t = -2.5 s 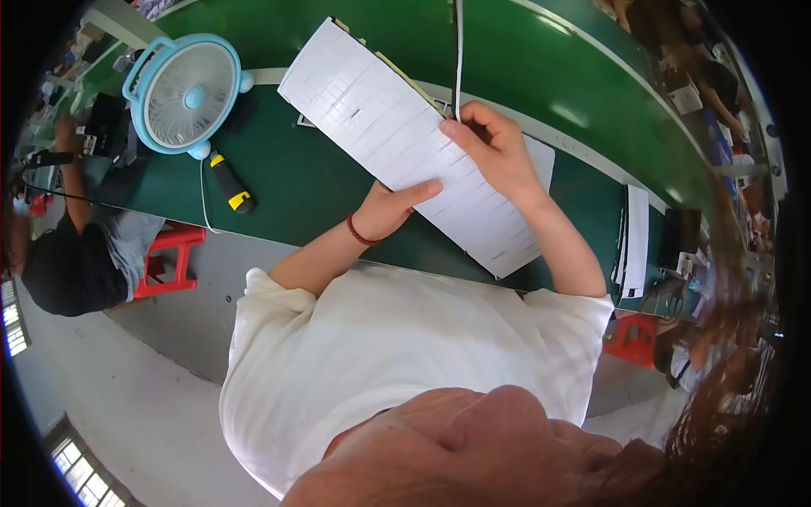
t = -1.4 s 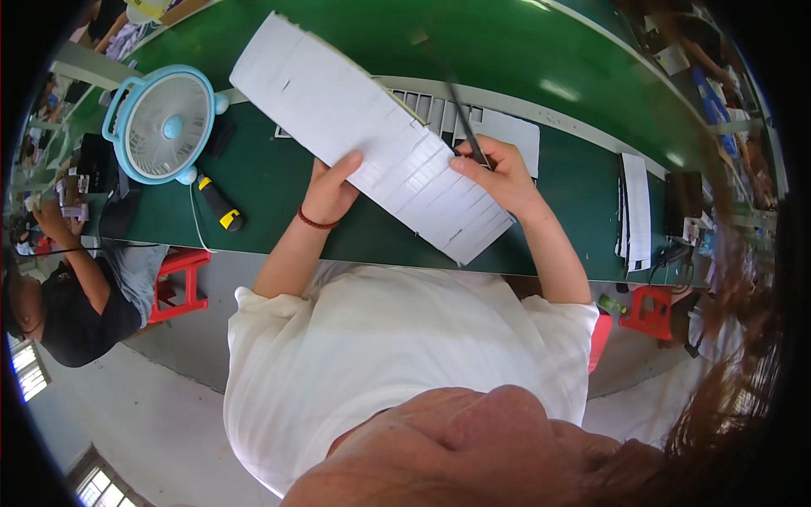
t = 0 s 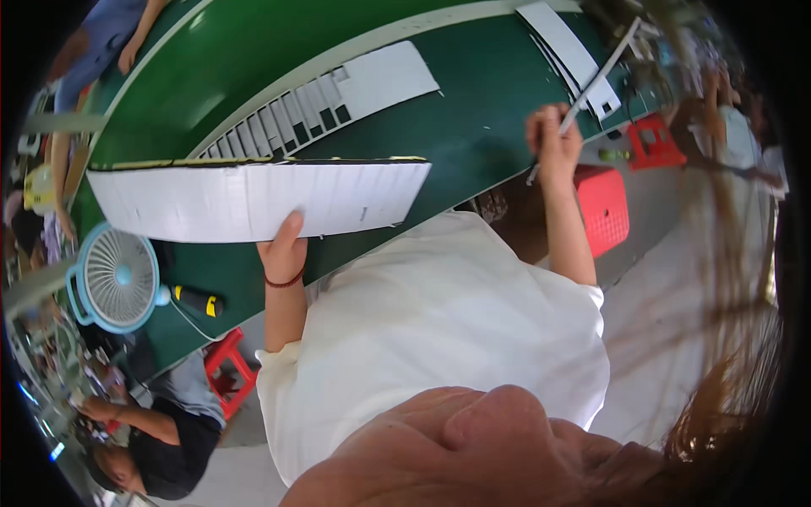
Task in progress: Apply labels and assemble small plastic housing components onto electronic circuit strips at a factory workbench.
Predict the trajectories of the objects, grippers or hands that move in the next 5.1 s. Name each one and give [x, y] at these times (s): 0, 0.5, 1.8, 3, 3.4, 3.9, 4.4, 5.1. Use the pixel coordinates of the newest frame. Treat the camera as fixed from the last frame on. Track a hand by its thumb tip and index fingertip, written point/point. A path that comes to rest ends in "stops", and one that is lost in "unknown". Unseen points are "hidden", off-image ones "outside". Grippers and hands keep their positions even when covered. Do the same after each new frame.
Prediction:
full white label sheet: [260, 199] [289, 173] [351, 145] [540, 4] stops
stack of white label sheets: [570, 57] [570, 57] [570, 57] [571, 61] [580, 64] [549, 95] [589, 82] [594, 90]
left hand: [297, 215]/[275, 178] [305, 196]/[285, 164] [331, 218]/[330, 159] [375, 217]/[370, 169] [379, 220]/[375, 171] [384, 219]/[380, 171] [393, 219]/[391, 174] [382, 199]/[394, 177]
right hand: [544, 105]/[540, 119] [513, 204]/[529, 200] [497, 169]/[495, 150] [555, 75]/[585, 39] [570, 78]/[592, 44] [527, 109]/[556, 60] [570, 82]/[595, 50] [406, 56]/[412, 71]

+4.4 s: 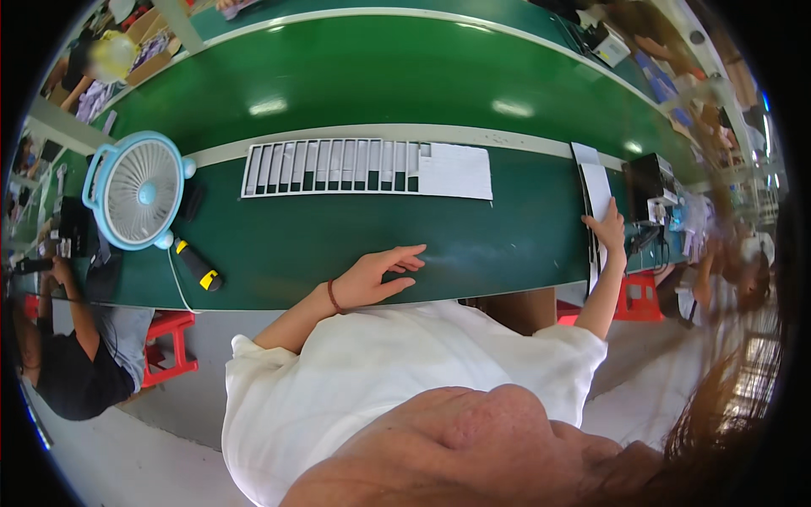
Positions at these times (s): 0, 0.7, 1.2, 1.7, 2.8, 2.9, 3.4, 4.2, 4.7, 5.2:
left hand: [408, 286]/[424, 248] [406, 266]/[425, 251] [401, 263]/[415, 258] stops
right hand: [583, 219]/[613, 195] [472, 157]/[469, 170] [377, 219]/[387, 223] stops

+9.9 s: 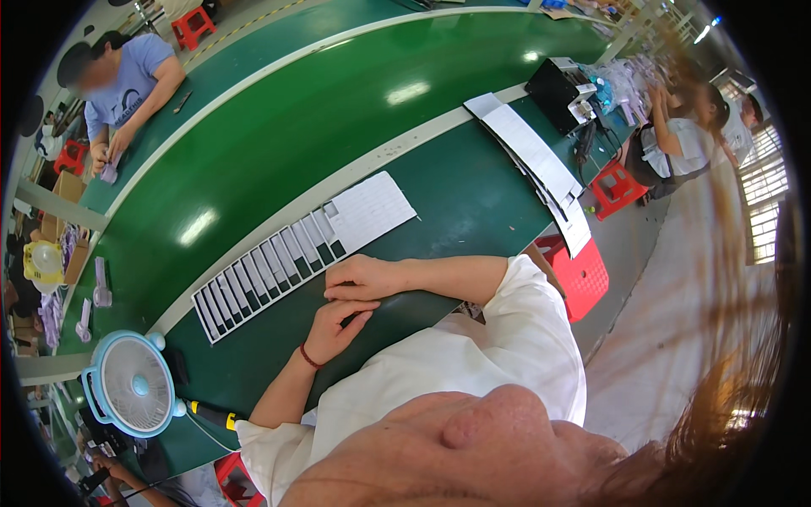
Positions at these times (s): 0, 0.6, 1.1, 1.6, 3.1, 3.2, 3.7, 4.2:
right hand: [331, 300]/[339, 295] [334, 296]/[339, 294] [331, 294]/[338, 289] [332, 286]/[337, 285] [339, 283]/[342, 283] [335, 284]/[337, 284] [333, 294]/[335, 291] [342, 284]/[343, 284]

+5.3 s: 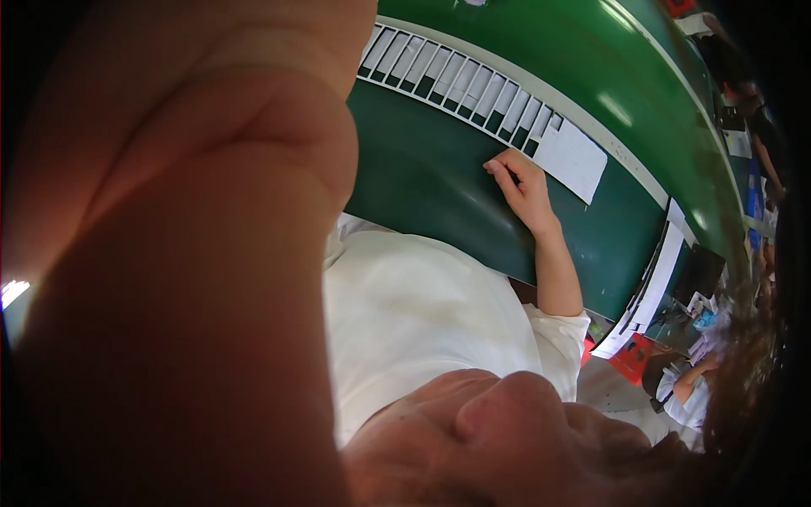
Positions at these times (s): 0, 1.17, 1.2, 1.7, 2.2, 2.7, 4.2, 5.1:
lilac handheld fan housing: hidden [537, 35] [539, 45] [468, 192] [481, 186] [481, 186] [475, 172] [493, 175]
purple cylindrical battery: hidden [547, 56] [552, 77] [540, 201] [528, 190] [501, 191] [500, 176] [501, 174]
small black foam pad: hidden hidden hidden hidden hidden hidden [561, 136] [532, 162]
right hand: [491, 167]/[490, 167] [535, 144]/[559, 128] [535, 141]/[569, 124] [518, 205]/[524, 191] [519, 195]/[514, 171] [499, 200]/[502, 181] [563, 142]/[565, 141] [522, 184]/[525, 175]

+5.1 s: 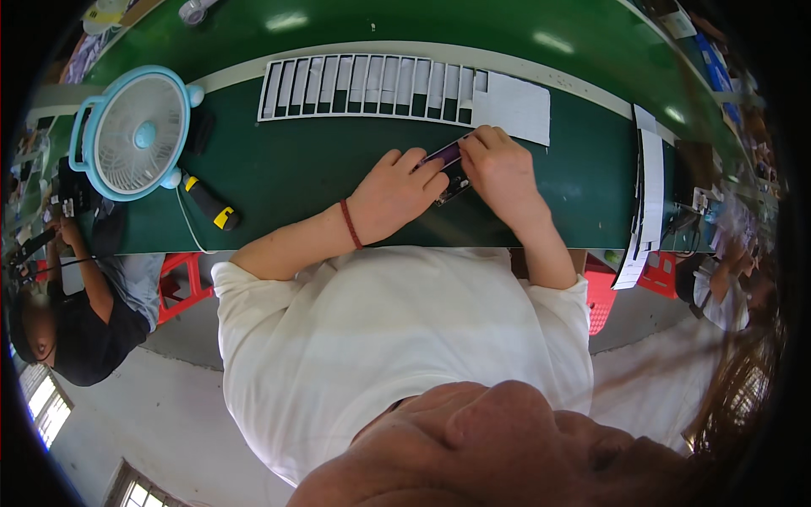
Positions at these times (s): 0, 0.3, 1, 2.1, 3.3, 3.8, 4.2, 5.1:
lilac handheld fan housing: [440, 157] [441, 157] [439, 158] [425, 164] [433, 168] [473, 157] outside outside
lilac handheld fan housing: [196, 9] [196, 9] [196, 9] [196, 9] [196, 9] [196, 9] outside [409, 141]
small dark circuit board: [454, 188] [454, 188] [454, 188] [451, 169] [444, 171] [487, 120] outside hidden
small black foam pad: [473, 129] [465, 143] hidden hidden hidden hidden hidden hidden
left hand: [425, 195]/[433, 182] [424, 193]/[434, 182] [428, 195]/[430, 185] [415, 177]/[418, 167] [416, 181]/[430, 164] [396, 74]/[392, 42] outside [393, 170]/[418, 121]
right hand: [472, 154]/[471, 144] [485, 158]/[477, 147] [478, 153]/[475, 147] [467, 186]/[471, 166] [454, 197]/[457, 166] [452, 188]/[461, 143] [526, 12]/outside [480, 170]/[484, 153]

